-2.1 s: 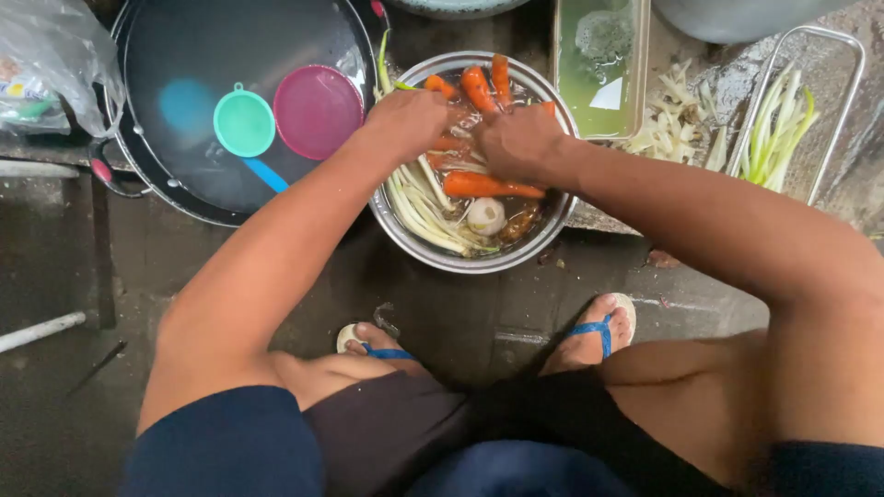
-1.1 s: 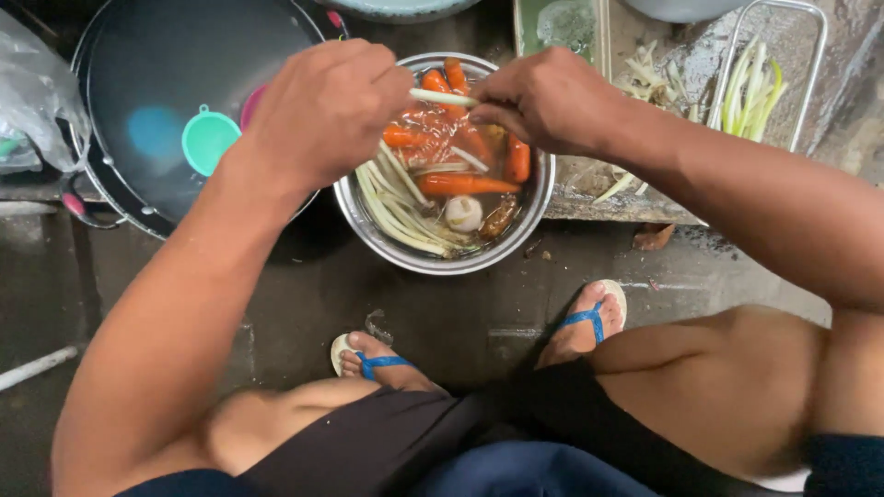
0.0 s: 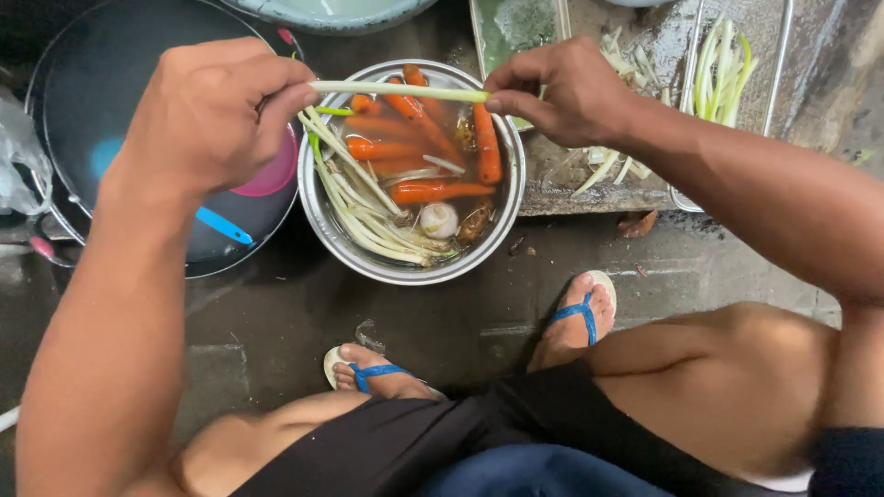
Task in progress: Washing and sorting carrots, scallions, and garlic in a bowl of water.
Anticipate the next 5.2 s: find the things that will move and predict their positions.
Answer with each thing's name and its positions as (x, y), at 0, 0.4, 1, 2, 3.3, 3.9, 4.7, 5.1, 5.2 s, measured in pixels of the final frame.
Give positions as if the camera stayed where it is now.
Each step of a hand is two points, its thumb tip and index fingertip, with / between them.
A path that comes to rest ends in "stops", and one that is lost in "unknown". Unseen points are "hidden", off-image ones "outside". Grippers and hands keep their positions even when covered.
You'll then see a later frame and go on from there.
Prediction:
pale green scallion: (394, 90) (445, 70) hidden hidden hidden hidden hidden hidden hidden
thin scallion: hidden hidden hidden hidden (343, 103) (372, 147) (411, 146) stops
left hand: (300, 86)/(302, 86) (341, 92)/(347, 89) (660, 222)/(640, 228) (362, 180)/(367, 175) (328, 119)/(334, 138) (402, 171)/(392, 177) (397, 163)/(403, 145) (402, 159)/(405, 153) (405, 158)/(408, 148)
right hand: (494, 98)/(491, 95) (596, 53)/(609, 65) (581, 61)/(574, 49) (426, 183)/(413, 168) (445, 163)/(424, 119) (409, 170)/(408, 152) (442, 144)/(431, 137) (426, 150)/(430, 144) (425, 146)/(431, 144)

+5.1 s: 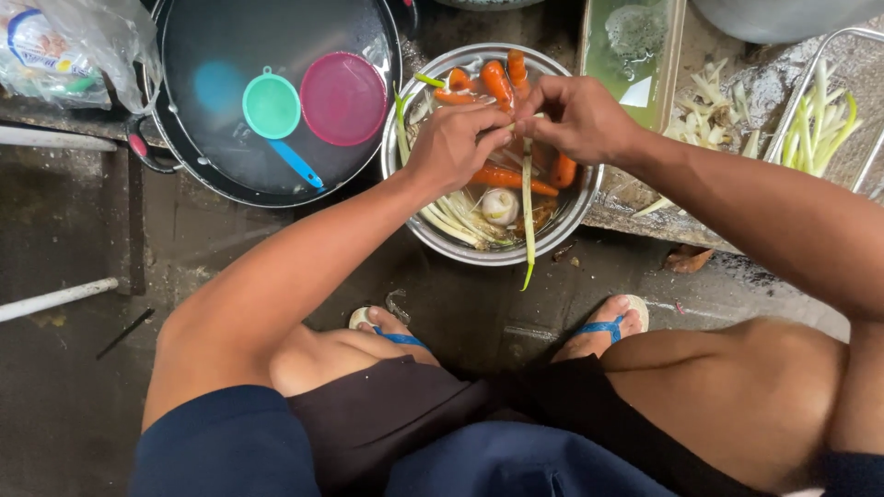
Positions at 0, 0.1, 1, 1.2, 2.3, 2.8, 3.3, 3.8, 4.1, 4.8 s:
thin scallion: (511, 127) (510, 128) (510, 139) (516, 145) (509, 140) (504, 139) (524, 128) (537, 92) (491, 122) (617, 80)
left hand: (502, 134)/(506, 130) (504, 134)/(510, 126) (501, 141)/(496, 141) (501, 141)/(498, 143) (499, 151)/(505, 151) (492, 152)/(495, 153) (483, 150)/(478, 149) (454, 162)/(454, 160) (446, 149)/(440, 154) (467, 154)/(462, 155)
right hand: (522, 133)/(527, 129) (522, 129)/(529, 129) (529, 137)/(528, 141) (528, 140)/(526, 148) (529, 148)/(526, 139) (552, 132)/(552, 122) (576, 111)/(577, 103) (595, 92)/(598, 86) (528, 149)/(525, 138) (588, 109)/(586, 102)

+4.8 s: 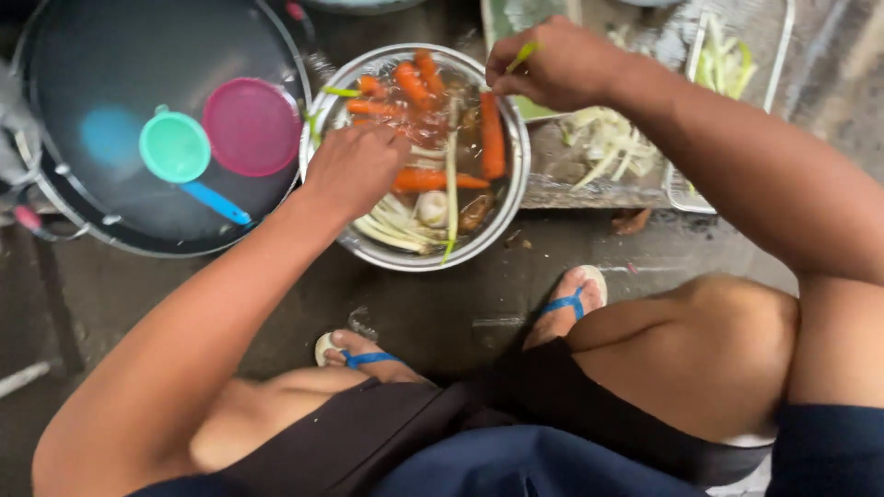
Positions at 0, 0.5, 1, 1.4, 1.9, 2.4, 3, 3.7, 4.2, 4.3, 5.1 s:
thin scallion: (525, 55) (699, 86) hidden hidden hidden hidden hidden hidden hidden hidden hidden
long green-tipped scallion: (452, 182) (452, 182) (452, 182) (452, 182) (409, 155) (417, 153) (413, 147) (414, 148) (409, 151) (408, 151) (412, 143)
left hand: (391, 156)/(387, 158) (563, 216)/(561, 166) (408, 166)/(411, 141) (398, 146)/(402, 134) (408, 158)/(415, 156) (426, 153)/(434, 144) (418, 131)/(419, 154) (426, 142)/(434, 117) (434, 154)/(426, 164) (436, 151)/(422, 166) (426, 142)/(419, 149)
right hand: (503, 90)/(500, 82) (696, 112)/(704, 117) (662, 71)/(684, 76) (476, 162)/(446, 142) (463, 139)/(449, 129) (456, 142)/(454, 140) (451, 135)/(464, 132) (466, 143)/(468, 144) (470, 144)/(469, 140) (477, 147)/(472, 136) (484, 105)/(483, 107)

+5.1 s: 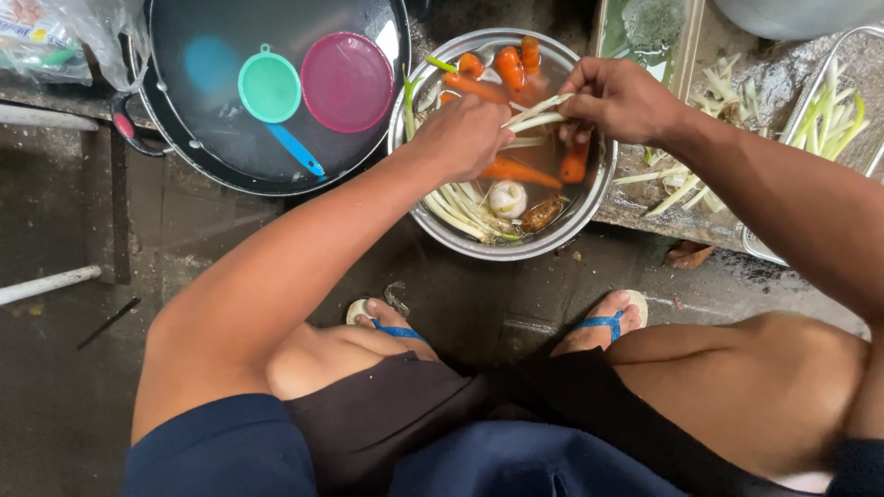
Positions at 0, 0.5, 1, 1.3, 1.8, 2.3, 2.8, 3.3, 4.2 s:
long green-tipped scallion: (511, 124) (489, 132) (429, 143) (432, 136) (446, 104) (497, 117) (486, 115) (505, 107) (513, 127)
pale strip of scallion skin: (541, 105) (534, 70) (518, 115) (515, 120) hidden hidden hidden hidden hidden
left hand: (504, 131)/(493, 138) (476, 146)/(483, 143) (457, 138)/(451, 145) (461, 141)/(470, 115) (456, 114)/(468, 98) (494, 120)/(498, 115) (504, 111)/(496, 125) (470, 111)/(472, 116) (494, 127)/(499, 129)
right hand: (568, 107)/(567, 109) (590, 75)/(590, 76) (525, 170)/(541, 166) (550, 153)/(542, 136) (754, 154)/(753, 148) (559, 137)/(562, 127) (555, 125)/(563, 144) (592, 113)/(597, 131) (540, 141)/(528, 132)

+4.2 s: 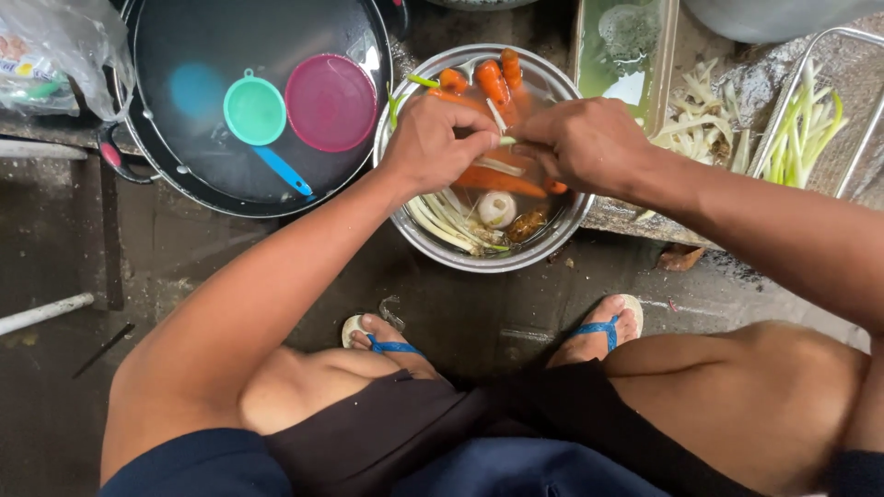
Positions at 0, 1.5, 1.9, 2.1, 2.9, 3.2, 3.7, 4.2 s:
long green-tipped scallion: (506, 139) (518, 161) (518, 161) (510, 148) (472, 161) (475, 139) (479, 156) (478, 155)
left hand: (486, 140)/(492, 142) (446, 155)/(440, 158) (446, 148)/(439, 149) (477, 158)/(468, 157) (455, 168)/(446, 178) (438, 148)/(431, 165) (459, 150)/(457, 150) (451, 147)/(449, 147)
right hand: (533, 151)/(521, 143) (532, 175)/(529, 166) (521, 182)/(515, 164) (510, 182)/(520, 158) (499, 173)/(512, 148) (544, 117)/(557, 116) (515, 155)/(522, 149) (524, 152)/(532, 155)

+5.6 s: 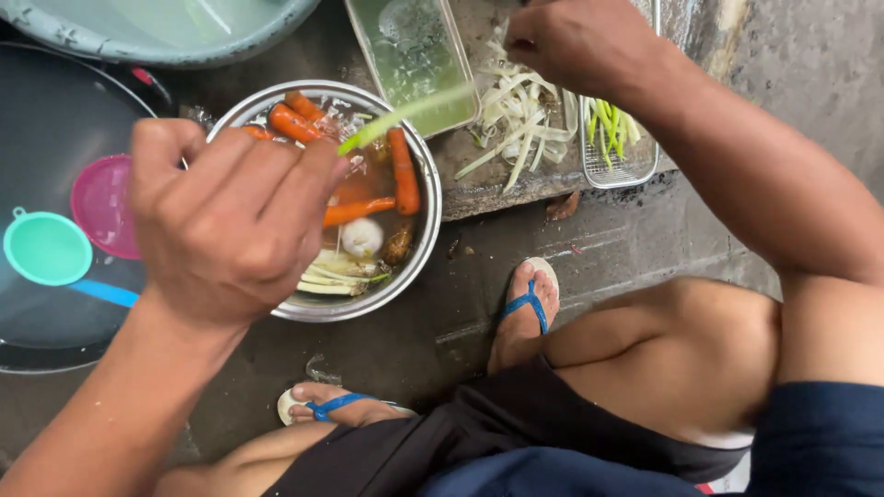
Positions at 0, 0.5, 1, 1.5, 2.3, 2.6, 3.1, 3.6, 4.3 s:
long green-tipped scallion: (401, 115) (453, 149) (618, 92) hidden hidden hidden hidden hidden hidden
thick scallion with cut green top: (197, 138) (197, 138) (197, 138) (197, 138) (197, 138) (211, 136) (216, 137) (188, 167) (62, 302)
left hand: (335, 140)/(332, 145) (425, 121)/(426, 125) (288, 197)/(257, 202) (255, 209)/(258, 200) (260, 176)/(245, 160) (255, 155)/(246, 140) (207, 138)/(218, 122) (236, 144)/(230, 141) (170, 187)/(144, 204)
right hand: (514, 47)/(520, 50) (495, 196)/(477, 185) (660, 63)/(682, 70) (403, 177)/(391, 163) (357, 189)/(332, 173) (370, 117)/(368, 80) (349, 140)/(346, 127) (368, 160)/(363, 151) (343, 168)/(303, 121)

